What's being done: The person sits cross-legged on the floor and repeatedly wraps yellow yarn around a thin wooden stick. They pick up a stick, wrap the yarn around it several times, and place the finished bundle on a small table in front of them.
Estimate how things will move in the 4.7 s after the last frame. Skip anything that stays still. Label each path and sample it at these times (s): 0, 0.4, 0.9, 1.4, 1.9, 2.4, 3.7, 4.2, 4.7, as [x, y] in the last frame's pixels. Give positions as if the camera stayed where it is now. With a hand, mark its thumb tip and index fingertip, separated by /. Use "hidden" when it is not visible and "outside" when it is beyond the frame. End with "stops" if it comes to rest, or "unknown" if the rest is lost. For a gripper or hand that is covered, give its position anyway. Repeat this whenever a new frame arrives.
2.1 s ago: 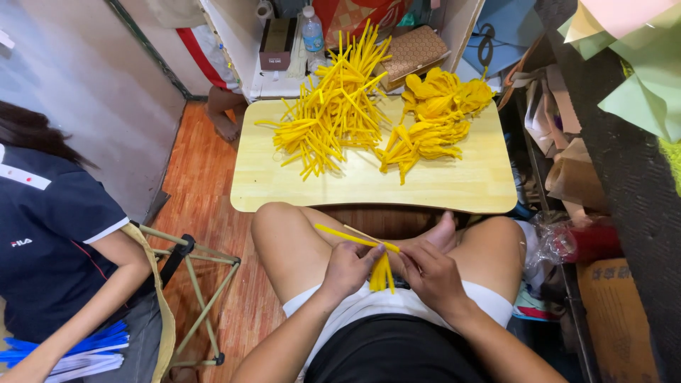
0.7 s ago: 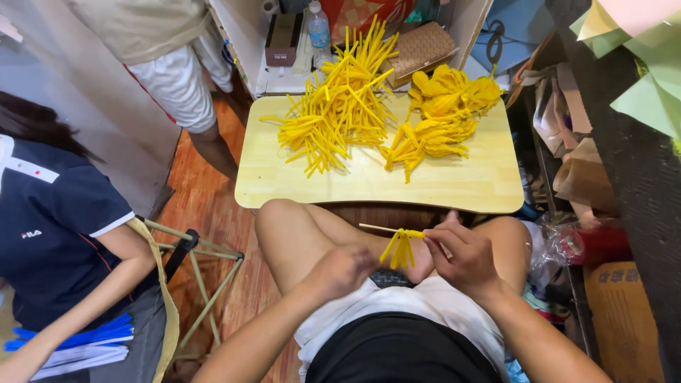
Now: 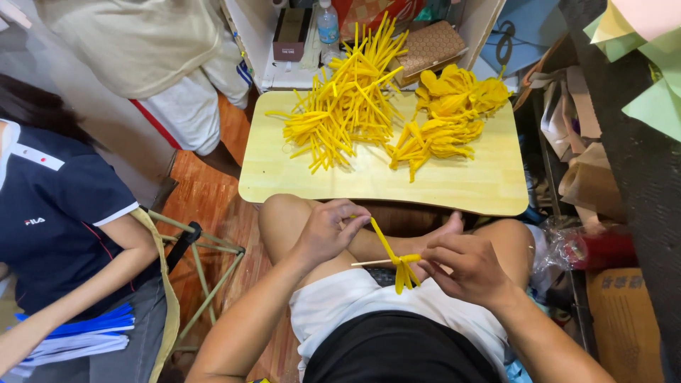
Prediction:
thin wooden stick: [385, 262] [404, 221] [402, 233] [405, 256] [403, 262] [402, 269] [394, 267] [382, 229] [384, 234]
yellow pipe cleaner bundle: [401, 264] [414, 236] [415, 247] [419, 269] [420, 274] [413, 278] [403, 278] [400, 250] [399, 243]
left hand: [368, 218]/[371, 216] [391, 258]/[387, 257] [386, 238]/[374, 247] [389, 242]/[391, 240] [393, 258]/[395, 253] [383, 255]/[387, 256] [376, 274]/[374, 279] [368, 232]/[373, 232] [376, 235]/[377, 238]
right hand: [421, 257]/[423, 260] [436, 227]/[441, 230] [435, 235]/[438, 236] [438, 253]/[447, 259] [436, 260]/[436, 265] [427, 268]/[425, 272] [421, 270]/[418, 273] [410, 232]/[413, 236] [413, 231]/[417, 231]

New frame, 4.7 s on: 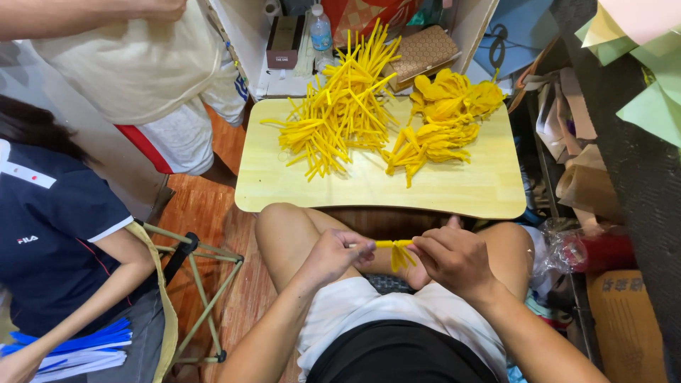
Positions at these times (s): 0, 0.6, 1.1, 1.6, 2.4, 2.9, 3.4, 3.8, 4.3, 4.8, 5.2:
thin wooden stick: [383, 244] [396, 257] [407, 256] [460, 221] [432, 219] [433, 220] [427, 215] [443, 180] [448, 190] [431, 221] [389, 284]
yellow pipe cleaner bundle: [398, 252] [403, 266] [395, 269] [375, 175] [400, 152] hidden hidden hidden hidden hidden hidden
yellow pipe cleaner bundle: hidden hidden hidden hidden hidden [321, 87] [301, 62] [359, 183] [382, 236] [403, 246] [384, 223]
left hand: [375, 245]/[376, 248] [394, 263]/[389, 258] [400, 262]/[393, 257] [366, 163]/[364, 161] [318, 125]/[325, 129] [326, 99]/[328, 92] [304, 59]/[312, 67] [360, 174]/[368, 185] [385, 236]/[391, 241] [398, 258]/[398, 255] [385, 221]/[386, 228]
right hand: [412, 241]/[416, 241] [406, 255]/[408, 254] [406, 263]/[410, 243] [482, 236]/[480, 233] [441, 235]/[442, 235] [441, 236]/[441, 235] [435, 233]/[434, 230] [443, 202]/[446, 193] [460, 215]/[458, 211] [438, 224]/[441, 229] [423, 283]/[425, 284]

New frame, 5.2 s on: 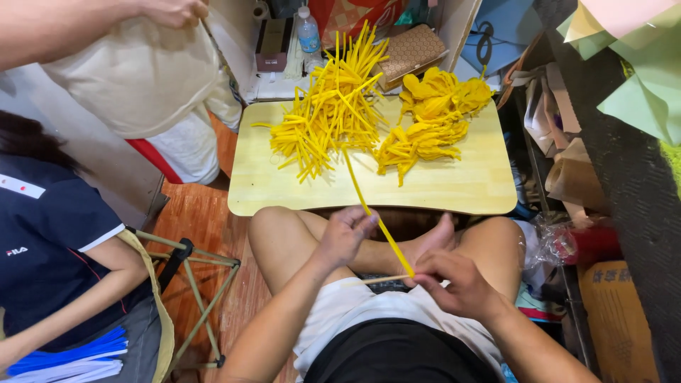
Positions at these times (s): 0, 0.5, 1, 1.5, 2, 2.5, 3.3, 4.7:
thin wooden stick: [381, 280] [384, 270] [386, 283] [372, 291] [362, 290] [373, 269] [367, 268] [356, 221]
yellow pipe cleaner bundle: [375, 220] [379, 240] [382, 250] [372, 245] [376, 245] [376, 246] [371, 248] [374, 237]
left hand: [376, 218]/[378, 225] [376, 247]/[376, 241] [379, 256]/[380, 254] [373, 251]/[370, 253] [374, 253]/[371, 254] [371, 254]/[369, 252] [378, 260]/[380, 259] [362, 225]/[362, 222]
right hand: [414, 278]/[416, 279] [410, 267]/[422, 270] [404, 284]/[408, 281] [397, 285]/[401, 284] [392, 276]/[399, 283] [388, 265]/[395, 268] [401, 258]/[405, 264] [385, 228]/[383, 228]

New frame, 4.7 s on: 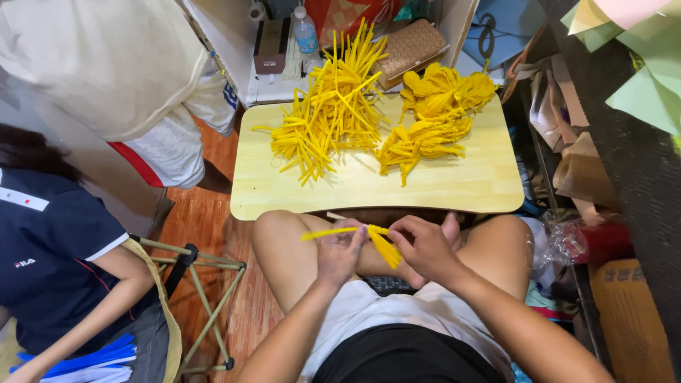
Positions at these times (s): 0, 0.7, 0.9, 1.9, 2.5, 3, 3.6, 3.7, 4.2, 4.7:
thin wooden stick: [360, 224] [380, 231] [387, 255] [380, 237] [387, 227] [378, 228] [383, 232] [385, 239] [393, 278] [377, 247]
yellow pipe cleaner bundle: [379, 239] [397, 243] [403, 258] [399, 250] [399, 240] [389, 243] [391, 248] [397, 253] [419, 291] [391, 255]
left hand: [367, 228]/[367, 225] [378, 269]/[380, 263] [369, 253]/[371, 248] [371, 241]/[376, 240] [371, 243]/[372, 244] [368, 237]/[370, 237] [373, 233]/[378, 233] [377, 242]/[375, 244] [382, 281]/[382, 280] [362, 241]/[366, 248]
right hand: [390, 231]/[388, 230] [416, 229]/[422, 232] [413, 248]/[427, 250] [418, 237]/[424, 243] [418, 236]/[424, 240] [410, 239]/[414, 245] [413, 245]/[415, 247] [413, 249]/[418, 252] [423, 276]/[423, 282] [413, 253]/[414, 257]

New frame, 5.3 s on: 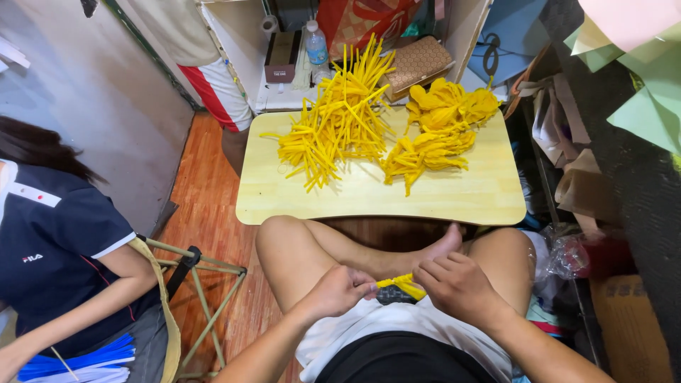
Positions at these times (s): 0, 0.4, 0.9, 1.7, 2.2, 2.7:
thin wooden stick: [389, 281] [392, 276] [401, 271] [454, 245] [454, 241] [444, 235]
yellow pipe cleaner bundle: [403, 284] [395, 277] [399, 282] [392, 162] [396, 159] hidden
left hand: [378, 285]/[374, 297] [392, 278]/[382, 285] [395, 276]/[397, 268] [388, 160]/[382, 158] [381, 192]/[381, 193] [302, 136]/[298, 121]
right hand: [425, 271]/[426, 280] [396, 276]/[412, 281] [403, 277]/[400, 255] [475, 264]/[473, 259] [468, 260]/[466, 256] [450, 252]/[446, 245]

